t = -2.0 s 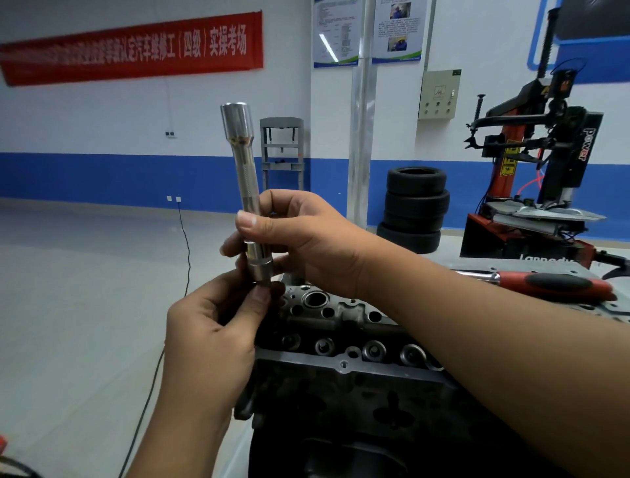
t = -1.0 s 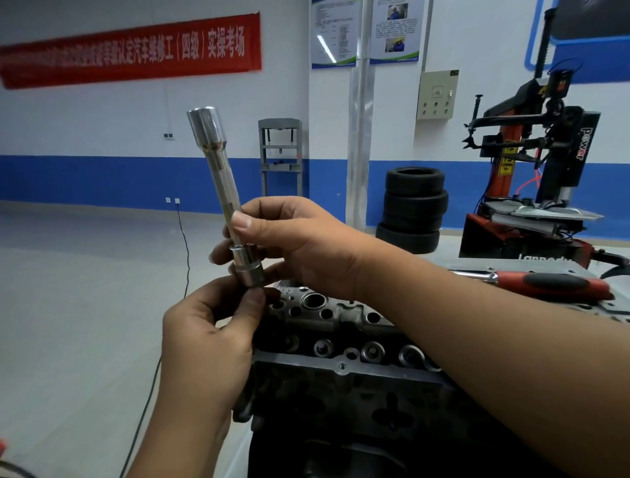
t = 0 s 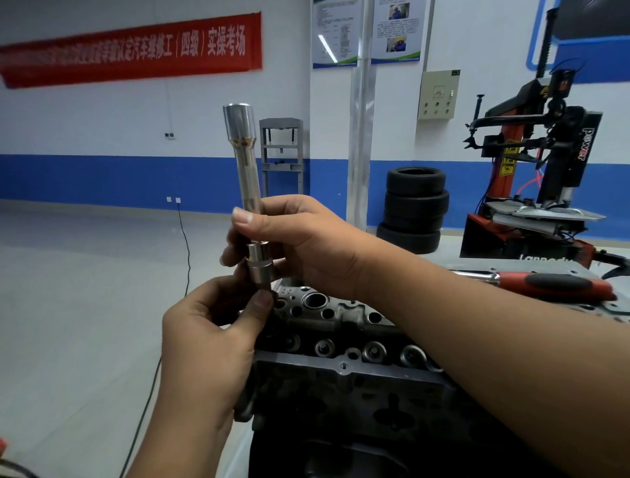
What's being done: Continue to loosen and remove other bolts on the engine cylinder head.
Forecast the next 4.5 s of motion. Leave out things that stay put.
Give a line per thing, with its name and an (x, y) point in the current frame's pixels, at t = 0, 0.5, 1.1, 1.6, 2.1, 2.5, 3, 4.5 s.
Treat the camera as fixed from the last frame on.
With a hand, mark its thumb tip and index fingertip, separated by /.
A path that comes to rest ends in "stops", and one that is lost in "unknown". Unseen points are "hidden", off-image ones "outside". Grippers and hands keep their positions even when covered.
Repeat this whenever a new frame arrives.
chrome extension bar with bit socket: (252, 205) (245, 207) (262, 212) (258, 219) (258, 221) (258, 216) (236, 216) (243, 219)
left hand: (273, 288)/(270, 275) (269, 287)/(268, 273) (283, 292)/(267, 275) (279, 298)/(273, 268) (277, 290)/(270, 275) (265, 298)/(271, 299) (257, 305)/(270, 304) (240, 308)/(261, 309)
right hand: (233, 218)/(235, 242) (233, 217)/(234, 236) (229, 220)/(231, 260) (223, 226)/(235, 245) (238, 220)/(234, 244) (231, 192)/(228, 227) (234, 180)/(226, 213) (229, 168)/(229, 236)

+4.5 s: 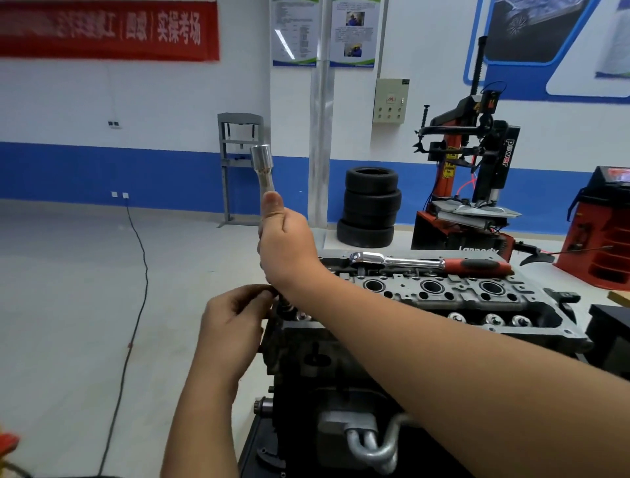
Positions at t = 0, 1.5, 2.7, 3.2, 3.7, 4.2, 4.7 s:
chrome extension bar with bit socket: (273, 225) (606, 119) hidden hidden outside (458, 335) (323, 232)
red-handled ratchet wrench: (435, 264) (435, 264) (435, 264) (435, 264) (435, 264) (435, 264) (437, 251)
left hand: (262, 292)/(281, 292) (549, 293)/(568, 305) outside outside outside (442, 305)/(477, 326) (312, 202)/(332, 217)
right hand: (263, 187)/(260, 237) (580, 58)/(588, 133) unknown

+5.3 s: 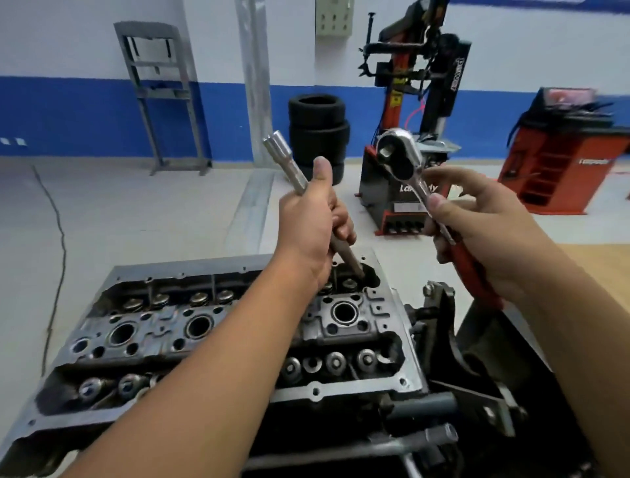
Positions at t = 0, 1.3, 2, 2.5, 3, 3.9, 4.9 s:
chrome extension bar with bit socket: (315, 205) (373, 210) (384, 218) (387, 218) (387, 214) (374, 220) (390, 223)
red-handled ratchet wrench: (445, 225) (545, 186) (509, 126) (528, 125) (528, 122) (511, 96) (561, 109)
left hand: (326, 159)/(326, 210) (398, 175)/(386, 219) (392, 210)/(402, 228) (394, 210)/(409, 227) (396, 210)/(405, 227) (387, 196)/(395, 243) (412, 222)/(413, 232)
right hand: (429, 195)/(423, 169) (463, 129)/(479, 61) (425, 124)/(405, 83) (453, 126)/(421, 91) (443, 131)/(403, 93) (413, 137)/(390, 100) (445, 148)/(424, 98)

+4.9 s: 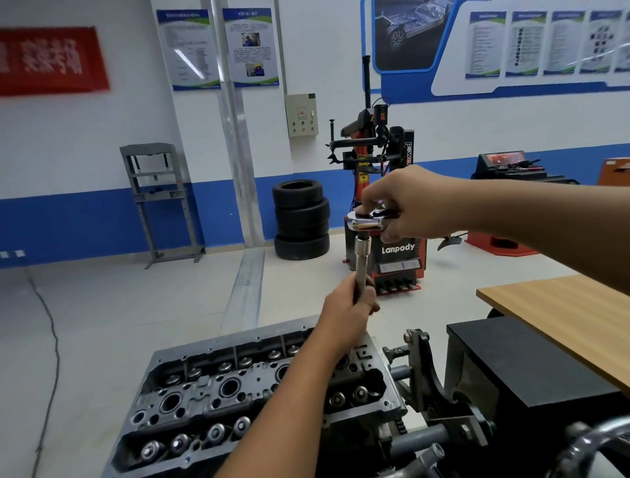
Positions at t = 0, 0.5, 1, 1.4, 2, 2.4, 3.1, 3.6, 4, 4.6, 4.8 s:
red-handled ratchet wrench: (428, 217) (420, 222) (419, 213) (430, 226) (438, 206) (426, 232) (431, 227) (430, 220) (432, 227) (431, 238) (425, 243)
left hand: (374, 285)/(376, 292) (389, 252)/(374, 272) (388, 250)/(368, 273) (389, 247)/(381, 273) (387, 245)/(390, 274) (386, 242)/(385, 262) (388, 251)/(378, 272) (386, 257)/(371, 273) (385, 256)/(370, 279) (381, 257)/(376, 273) (373, 253)/(373, 268)
right hand: (378, 240)/(359, 216) (374, 238)/(355, 218) (375, 236)/(358, 227) (391, 236)/(370, 224) (390, 234)/(375, 230) (380, 241)/(366, 218) (367, 207)/(382, 226) (355, 223)/(375, 235) (357, 225)/(377, 234) (347, 237)/(364, 246) (338, 231)/(369, 256)

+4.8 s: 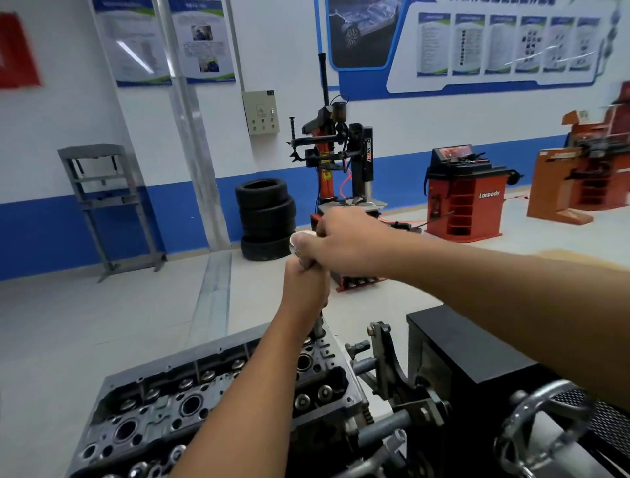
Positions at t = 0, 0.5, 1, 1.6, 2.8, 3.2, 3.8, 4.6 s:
chrome extension bar with bit socket: (312, 294) (312, 292) (314, 287) (316, 288) (312, 287) (309, 284) (304, 281) (307, 277)
red-handled ratchet wrench: (374, 242) (396, 245) (389, 235) (393, 235) (368, 221) (355, 216) (338, 210) (333, 211)
left hand: (328, 254)/(329, 270) (318, 260)/(324, 266) (329, 245)/(327, 261) (331, 243)/(332, 254) (326, 239)/(329, 249) (323, 238)/(328, 247) (317, 240)/(323, 253) (314, 245)/(318, 266)
right hand: (290, 237)/(323, 259) (278, 254)/(335, 245) (402, 230)/(405, 230) (408, 229)/(415, 236) (376, 216)/(395, 220) (361, 208)/(379, 215) (342, 195)/(351, 203) (327, 211)/(336, 212)

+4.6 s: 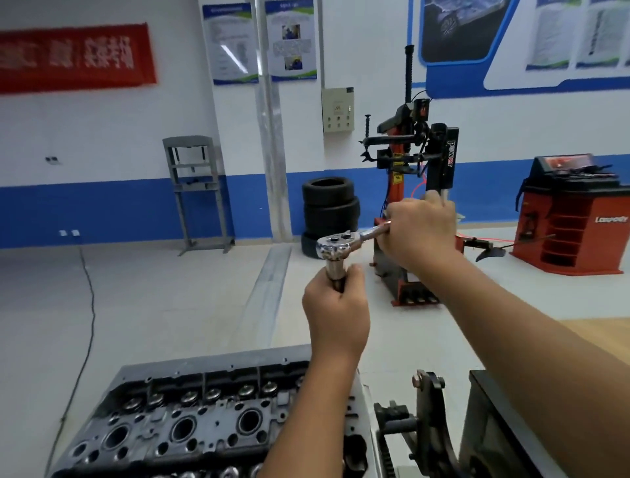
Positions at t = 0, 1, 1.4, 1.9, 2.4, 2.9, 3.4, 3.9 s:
chrome extension bar with bit socket: (338, 307) (347, 316) (346, 317) (348, 319) (354, 325) (353, 330) stops
red-handled ratchet wrench: (384, 229) (464, 269) (468, 261) (512, 276) (596, 423) (590, 417) (590, 424) (592, 436)
left hand: (355, 267)/(353, 298) (368, 278)/(372, 301) (365, 274)/(364, 299) (364, 279)/(369, 294) (360, 315)/(377, 325) (358, 318)/(371, 322) (352, 317)/(368, 321) (361, 332)/(352, 330)
right hand: (381, 224)/(392, 227) (374, 263)/(360, 235) (385, 254)/(353, 228) (437, 256)/(436, 232) (534, 381)/(523, 372) (538, 394)/(547, 402) (538, 396)/(551, 399) (349, 320)/(347, 318)

